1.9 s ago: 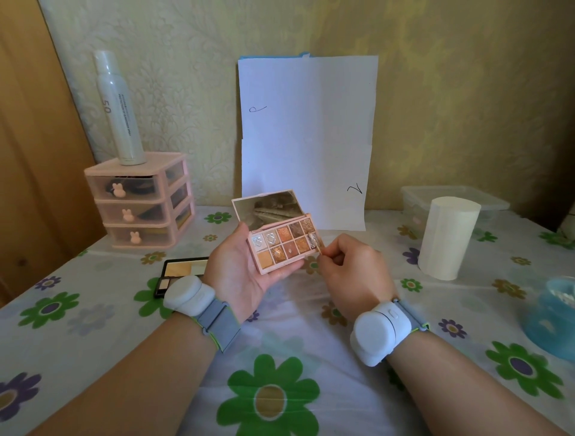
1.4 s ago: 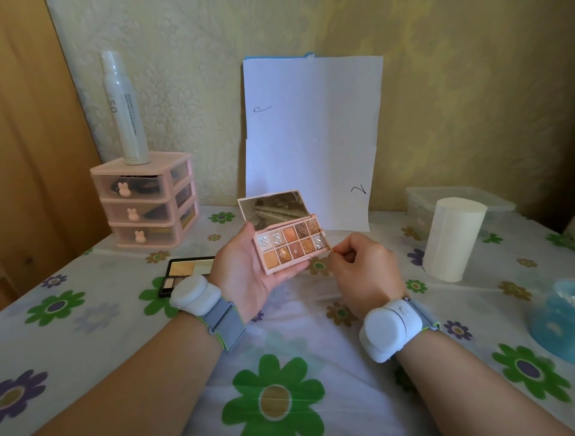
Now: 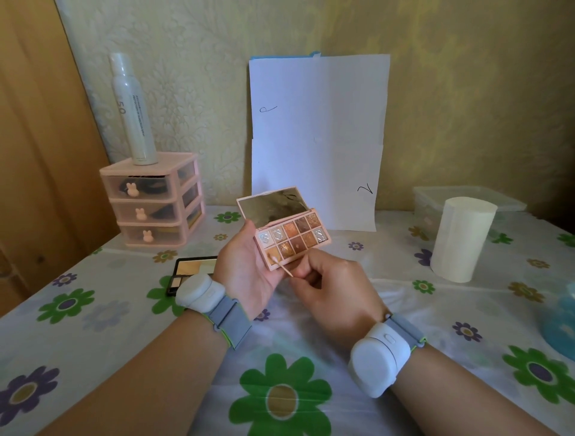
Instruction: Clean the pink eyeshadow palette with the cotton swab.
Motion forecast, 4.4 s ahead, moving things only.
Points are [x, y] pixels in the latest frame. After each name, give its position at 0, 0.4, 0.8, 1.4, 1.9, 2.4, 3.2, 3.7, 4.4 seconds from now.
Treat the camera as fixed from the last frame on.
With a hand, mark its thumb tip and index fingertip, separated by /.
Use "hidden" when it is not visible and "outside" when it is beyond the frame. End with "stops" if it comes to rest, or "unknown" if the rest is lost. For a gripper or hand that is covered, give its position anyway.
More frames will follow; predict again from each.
pink eyeshadow palette: [287, 231] [282, 229] [283, 229] [280, 228] [279, 228] [279, 228] [279, 226] [289, 236] [304, 250]
cotton swab: [283, 267] [287, 270] [290, 268] [317, 253] [325, 250] [325, 247] [320, 251] [319, 240] [313, 252]
left hand: [250, 221]/[283, 216] [245, 220]/[278, 218] [247, 220]/[279, 219] [245, 220]/[277, 216] [244, 219]/[274, 215] [244, 218]/[274, 214] [243, 219]/[275, 215] [257, 220]/[289, 232] [274, 230]/[307, 247]
right hand: [296, 279]/[298, 283] [300, 281]/[301, 287] [302, 279]/[304, 284] [327, 264]/[326, 268] [335, 261]/[334, 265] [339, 259]/[336, 263] [332, 262]/[331, 265] [335, 248]/[328, 250] [325, 257]/[320, 256]

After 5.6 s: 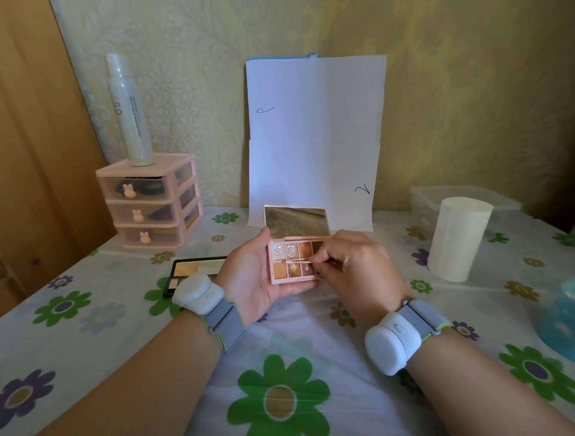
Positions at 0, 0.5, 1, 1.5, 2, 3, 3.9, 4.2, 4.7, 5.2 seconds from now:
cotton swab: [304, 263] [299, 267] [316, 245] [313, 251] [313, 246] [308, 257] [319, 248] [321, 245] stops
right hand: [317, 265]/[313, 265] [318, 269]/[314, 272] [335, 251]/[331, 254] [331, 254]/[327, 254] [332, 252]/[329, 253] [327, 260]/[320, 263] [337, 253]/[331, 253] [340, 250]/[335, 250] stops

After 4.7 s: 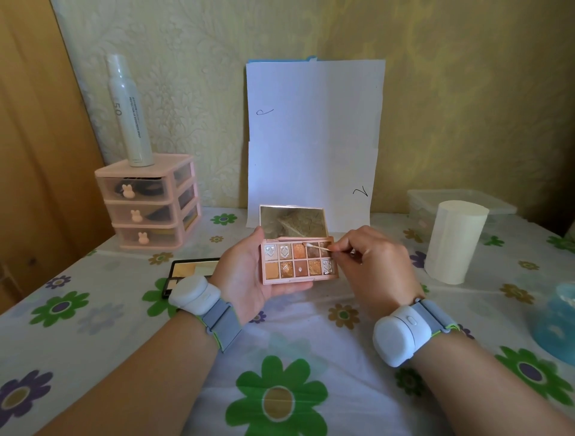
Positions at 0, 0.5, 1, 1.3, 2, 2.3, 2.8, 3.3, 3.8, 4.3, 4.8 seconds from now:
pink eyeshadow palette: [296, 247] [296, 247] [293, 246] [289, 245] [286, 244] [285, 242] [283, 240] [287, 243] [291, 244] [291, 244] [285, 242]
cotton swab: [319, 247] [321, 244] [318, 252] [315, 258] [311, 259] [312, 262] [310, 263] [314, 253] [326, 243] [326, 243] [322, 250]
left hand: [263, 229]/[294, 243] [265, 229]/[296, 241] [262, 228]/[293, 242] [257, 227]/[290, 241] [253, 226]/[287, 238] [252, 224]/[283, 231] [251, 222]/[281, 230] [254, 224]/[288, 236] [258, 226]/[290, 237] [259, 226]/[290, 239] [252, 223]/[282, 234]
right hand: [338, 253]/[333, 253] [338, 250]/[335, 251] [337, 256]/[331, 255] [332, 262]/[327, 263] [328, 261]/[325, 263] [329, 264]/[325, 264] [328, 264]/[325, 265] [332, 257]/[329, 258] [344, 249]/[340, 251] [345, 249]/[341, 250] [342, 255]/[336, 255]

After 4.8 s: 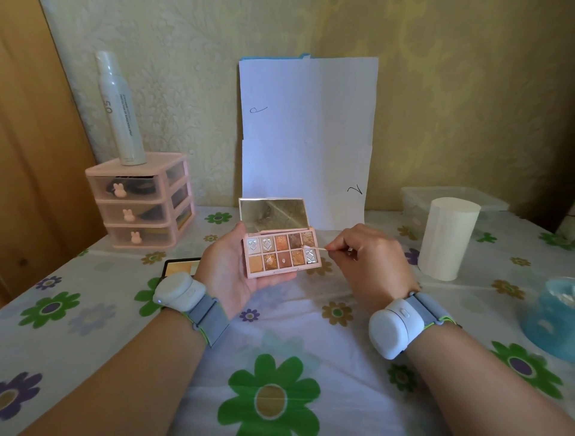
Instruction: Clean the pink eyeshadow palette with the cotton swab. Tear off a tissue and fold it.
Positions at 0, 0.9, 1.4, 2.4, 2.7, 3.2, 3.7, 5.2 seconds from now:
pink eyeshadow palette: [279, 240] [276, 237] [272, 236] [273, 237] [281, 245] [287, 244] [300, 254] [319, 276]
cotton swab: [316, 248] [313, 258] [312, 259] [318, 252] [323, 245] [382, 272] [380, 277] [394, 289]
left hand: [245, 222]/[276, 232] [239, 220]/[270, 228] [235, 219]/[267, 226] [237, 219]/[268, 228] [249, 225]/[277, 239] [257, 232]/[283, 243] [272, 241]/[292, 254] [277, 253]/[283, 247]
right hand: [336, 252]/[330, 253] [331, 258]/[325, 261] [331, 260]/[325, 263] [335, 256]/[328, 257] [339, 253]/[334, 255] [396, 274]/[398, 279] [386, 273]/[396, 280] [434, 234]/[484, 206]

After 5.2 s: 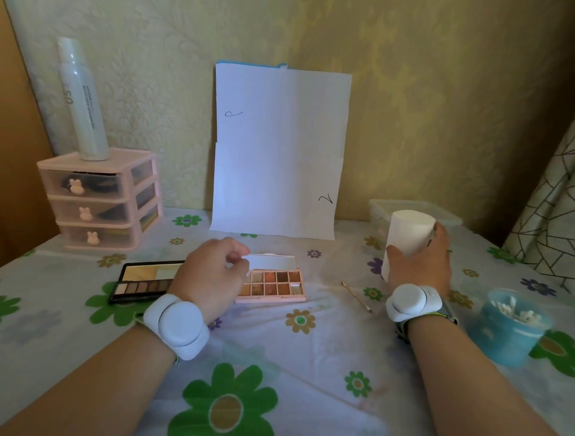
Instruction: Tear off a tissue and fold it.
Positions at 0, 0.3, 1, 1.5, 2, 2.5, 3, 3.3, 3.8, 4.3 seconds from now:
white tissue roll: [408, 243] [342, 224] [267, 241] [262, 244] [244, 255] [207, 239] [265, 263] [377, 223] [413, 248] [416, 251]
white tissue sheet: hidden hidden hidden hidden hidden [309, 263] [300, 267] [414, 214] [442, 237] [357, 209]
left hand: [243, 258]/[250, 253] [271, 255]/[275, 242] [281, 257]/[274, 238] [256, 230]/[262, 232] [264, 225]/[262, 228] [201, 196]/[221, 218] [261, 220]/[270, 227] [224, 215]/[233, 218] [221, 225]/[229, 225] [243, 236]/[249, 232]
right hand: [394, 244]/[439, 221] [341, 220]/[367, 197] [277, 236]/[283, 242] [294, 237]/[296, 249] [301, 217]/[297, 247] [331, 227]/[318, 249] [261, 256]/[263, 252] [368, 211]/[387, 214] [404, 236]/[424, 245] [357, 206]/[353, 232]

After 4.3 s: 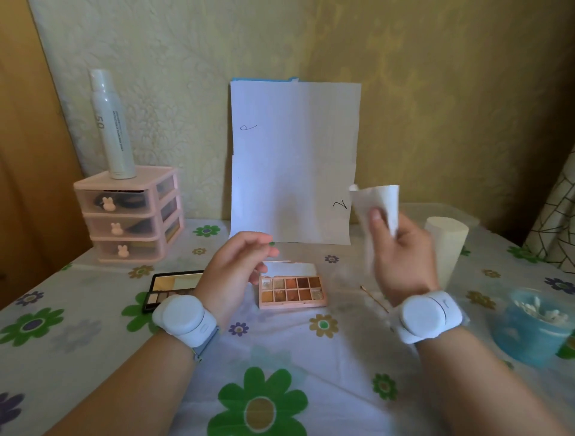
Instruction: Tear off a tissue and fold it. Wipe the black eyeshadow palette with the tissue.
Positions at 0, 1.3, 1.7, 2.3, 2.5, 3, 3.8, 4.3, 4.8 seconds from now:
white tissue sheet: [376, 216] [293, 269] [293, 267] [280, 263] [284, 264] [296, 272] [311, 273] [298, 263] [272, 285]
left hand: [266, 245]/[271, 241] [269, 253]/[270, 265] [268, 250]/[277, 255] [269, 245]/[275, 253] [272, 246]/[285, 249] [283, 256]/[291, 253] [291, 269]/[288, 279] [162, 230]/[169, 223] [143, 275]/[152, 278]
right hand: [375, 212]/[372, 237] [321, 249]/[329, 260] [321, 244]/[342, 270] [321, 248]/[306, 255] [298, 254]/[295, 262] [303, 261]/[293, 262] [295, 252]/[292, 259] [284, 247]/[292, 265] [261, 271]/[274, 279]

